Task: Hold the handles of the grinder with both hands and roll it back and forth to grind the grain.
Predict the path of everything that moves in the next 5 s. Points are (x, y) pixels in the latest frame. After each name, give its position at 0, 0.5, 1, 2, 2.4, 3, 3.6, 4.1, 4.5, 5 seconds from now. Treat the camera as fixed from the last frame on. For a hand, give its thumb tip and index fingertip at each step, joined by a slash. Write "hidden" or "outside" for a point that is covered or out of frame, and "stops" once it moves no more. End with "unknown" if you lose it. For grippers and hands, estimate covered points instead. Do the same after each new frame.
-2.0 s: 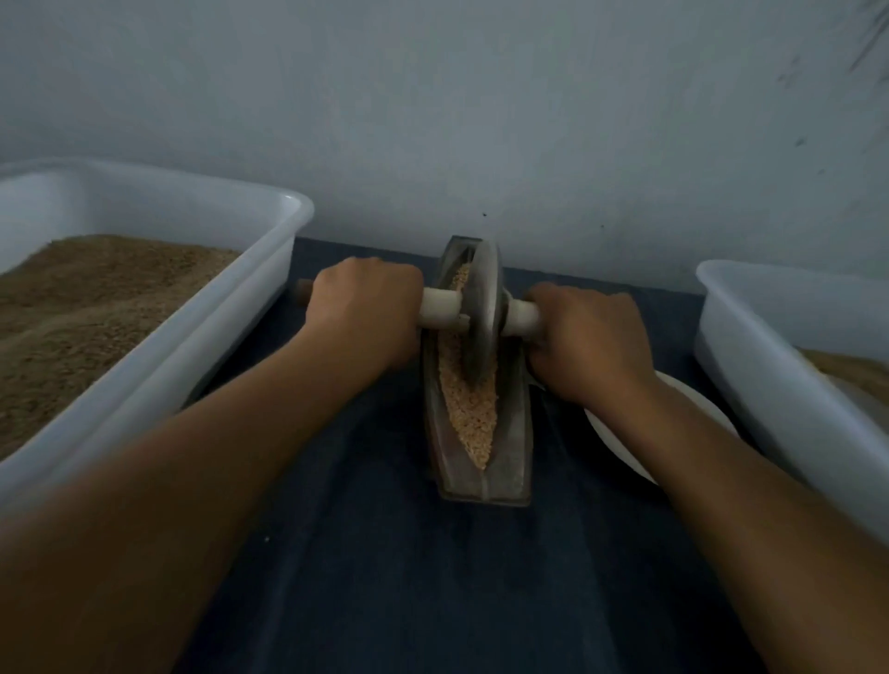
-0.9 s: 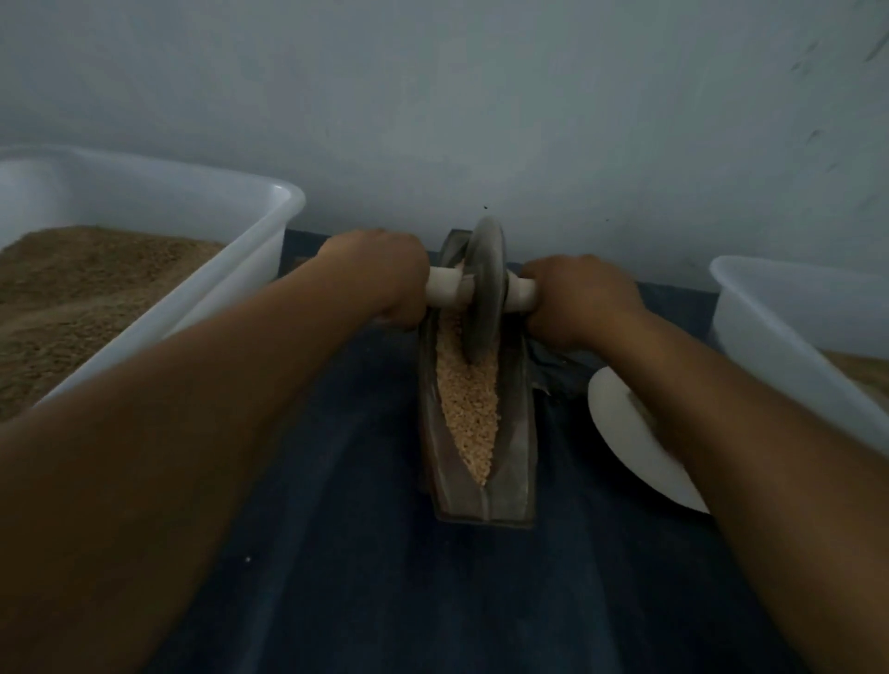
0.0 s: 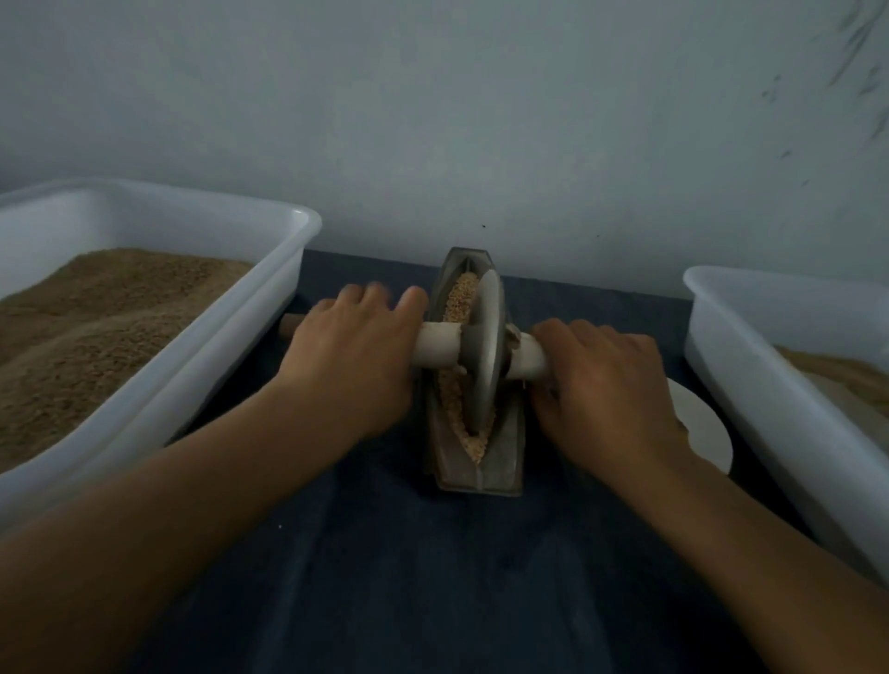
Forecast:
metal grinding wheel with handles: (486, 350) (479, 297) (481, 321) (482, 303) (478, 299) (487, 346) (480, 319) (481, 299) (481, 329) (479, 345)
left hand: (414, 375)/(413, 320) (406, 315)/(411, 282) (415, 353)/(412, 304) (409, 311)/(405, 283) (406, 315)/(399, 285) (404, 347)/(403, 320) (412, 335)/(397, 306) (402, 333)/(388, 306) (402, 344)/(403, 311) (404, 364)/(403, 331)
right hand: (535, 378)/(541, 355) (515, 316)/(517, 299) (521, 346)/(527, 328) (517, 321)/(529, 308) (514, 322)/(527, 310) (531, 373)/(546, 358) (520, 331)/(522, 308) (511, 324)/(513, 295) (518, 353)/(523, 319) (533, 373)/(541, 343)

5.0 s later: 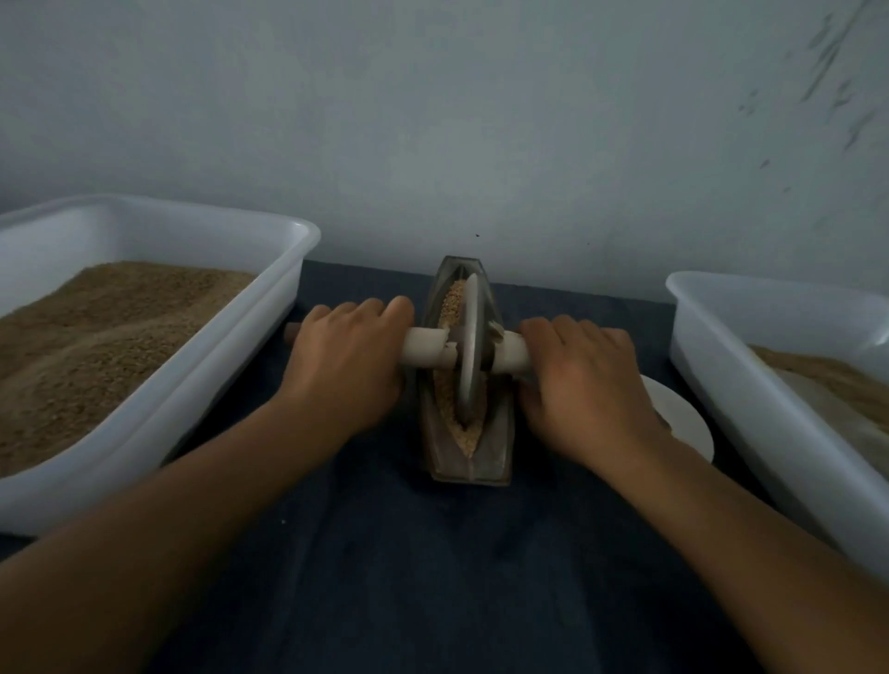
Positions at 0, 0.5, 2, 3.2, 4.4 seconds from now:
metal grinding wheel with handles: (472, 349) (475, 298) (476, 304) (473, 333) (475, 356)
left hand: (400, 368)/(400, 336) (409, 303)/(412, 266) (413, 304)/(415, 272) (404, 350)/(405, 314) (400, 370)/(394, 339)
right hand: (523, 374)/(531, 346) (507, 316)/(515, 292) (512, 324)/(518, 299) (525, 353)/(535, 338) (532, 377)/(528, 353)

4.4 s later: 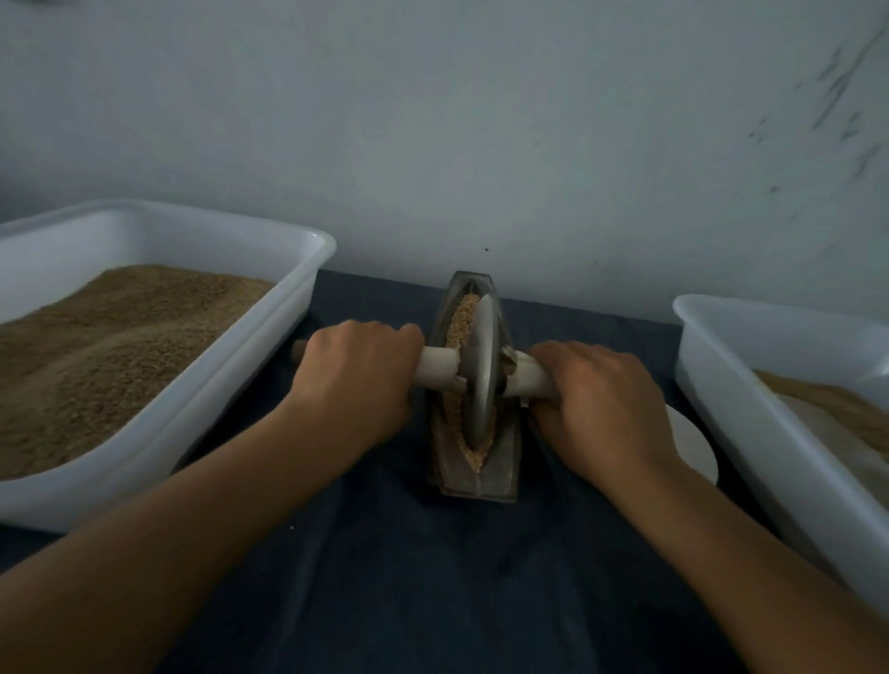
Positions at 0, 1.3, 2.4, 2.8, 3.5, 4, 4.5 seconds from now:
metal grinding wheel with handles: (483, 371) (483, 350) (484, 315) (488, 334) (484, 363) (478, 313) (487, 351)
left hand: (410, 382)/(405, 352) (415, 359)/(415, 325) (421, 336)/(422, 292) (422, 342)/(424, 319) (416, 392)/(421, 341) (418, 336)/(423, 281) (416, 366)/(416, 334)
right hand: (539, 394)/(535, 370) (527, 377)/(536, 362) (519, 342)/(524, 319) (523, 358)/(528, 348) (529, 386)/(536, 365) (515, 326)/(520, 307) (527, 376)/(537, 363)

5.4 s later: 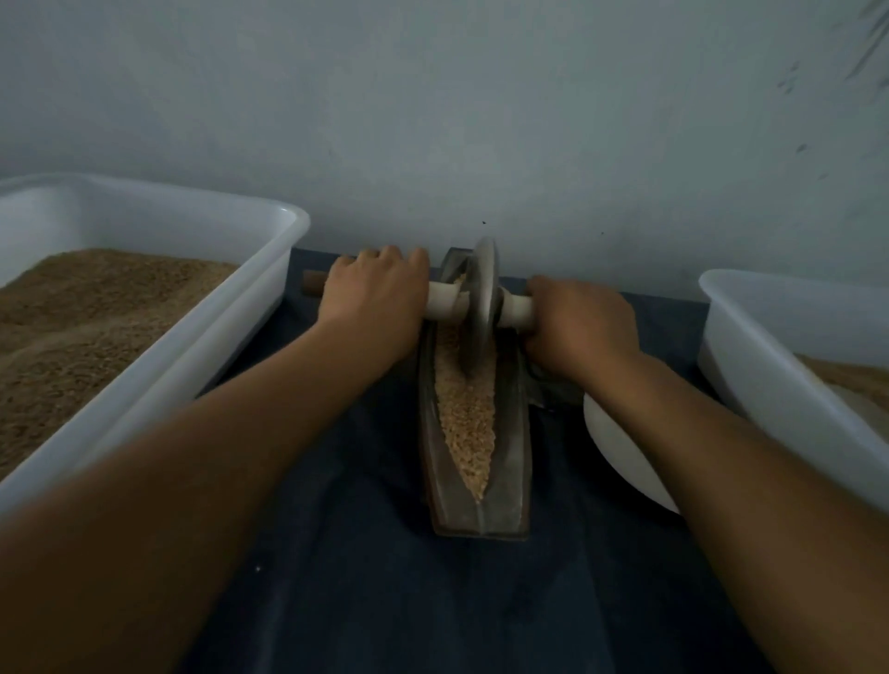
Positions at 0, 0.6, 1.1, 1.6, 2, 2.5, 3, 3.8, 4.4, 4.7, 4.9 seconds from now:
metal grinding wheel with handles: (482, 306) (482, 337) (488, 362) (483, 297) (483, 316) (481, 368) (483, 316) (483, 343) (483, 332) (479, 297) (485, 302)
left hand: (409, 315)/(409, 274) (402, 351)/(398, 313) (393, 381)/(394, 340) (410, 291)/(414, 264) (404, 328)/(405, 298) (387, 386)/(385, 341) (409, 319)/(425, 269) (406, 354)/(402, 307) (402, 350)/(413, 270) (405, 307)/(411, 251) (406, 308)/(408, 268)
right hand: (522, 323)/(535, 307) (529, 359)/(544, 350) (545, 391)/(559, 376) (513, 324)/(526, 300) (518, 338)/(533, 323) (546, 395)/(557, 375) (522, 336)/(531, 310) (528, 379)/(540, 357) (532, 351)/(542, 339) (514, 312)/(523, 286) (514, 321)/(529, 302)

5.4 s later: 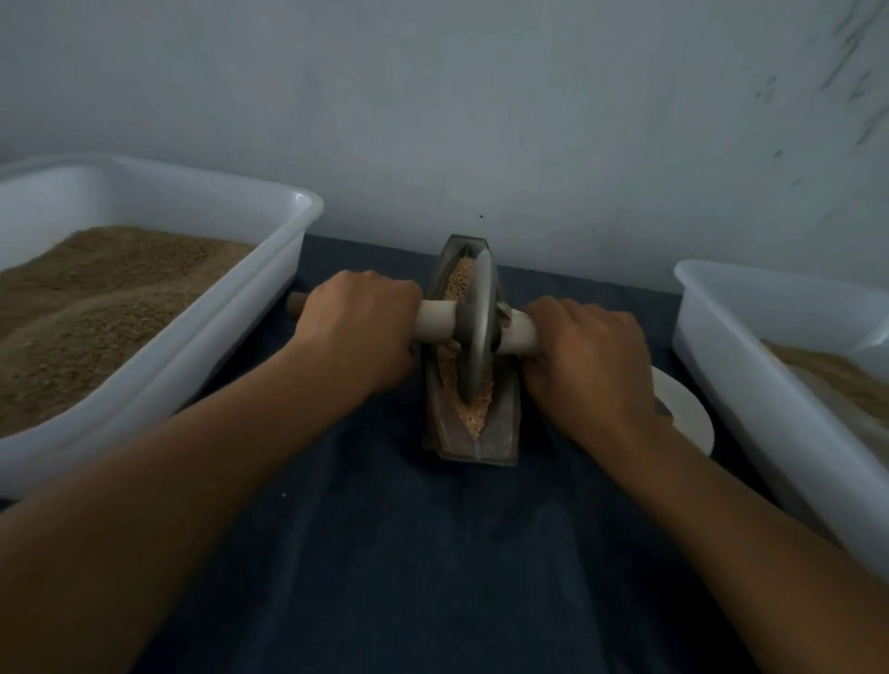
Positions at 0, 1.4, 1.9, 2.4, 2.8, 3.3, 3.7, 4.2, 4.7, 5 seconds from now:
metal grinding wheel with handles: (478, 324) (476, 316) (478, 315) (476, 280) (481, 303) (474, 330) (480, 292) (480, 293) (490, 334) (480, 323)
left hand: (406, 338)/(403, 312) (402, 344)/(400, 301) (396, 327)/(396, 292) (406, 299)/(403, 270) (410, 317)/(404, 288) (386, 356)/(383, 310) (411, 288)/(415, 259) (410, 298)/(409, 272) (409, 330)/(409, 304) (399, 331)/(394, 297)
right hand: (534, 345)/(539, 334) (530, 342)/(537, 333) (523, 337)/(531, 320) (514, 302)/(516, 283) (518, 329)/(525, 316) (531, 351)/(537, 331) (520, 315)/(523, 290) (522, 320)/(526, 304) (542, 373)/(541, 343) (527, 351)/(541, 334)

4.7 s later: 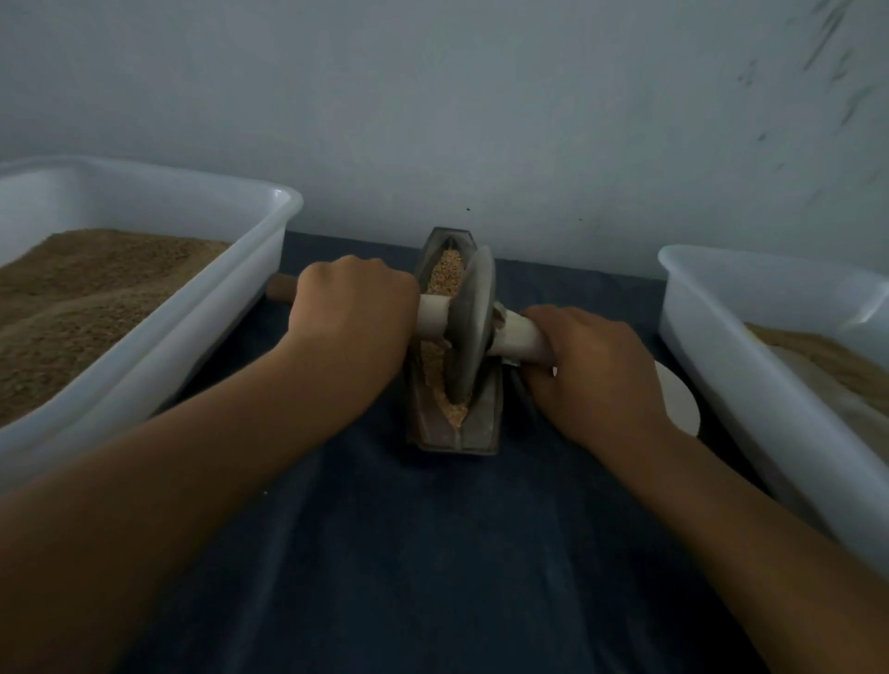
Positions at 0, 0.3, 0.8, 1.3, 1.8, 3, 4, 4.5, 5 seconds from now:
metal grinding wheel with handles: (472, 325) (463, 314) (461, 276) (467, 310) (460, 322) (462, 319) (467, 268) (462, 309) (471, 319)
left hand: (390, 323)/(389, 298) (382, 325)/(375, 291) (395, 288)/(390, 268) (387, 330)/(387, 298) (375, 347)/(371, 308) (391, 339)/(389, 290) (398, 283)/(397, 240) (382, 327)/(387, 295) (393, 321)/(397, 290)
right hand: (526, 362)/(524, 333) (511, 341)/(524, 323) (504, 290)/(508, 278) (510, 335)/(518, 320) (520, 343)/(521, 317) (515, 341)/(510, 319) (501, 294)/(505, 269) (505, 338)/(515, 319) (509, 344)/(517, 323)

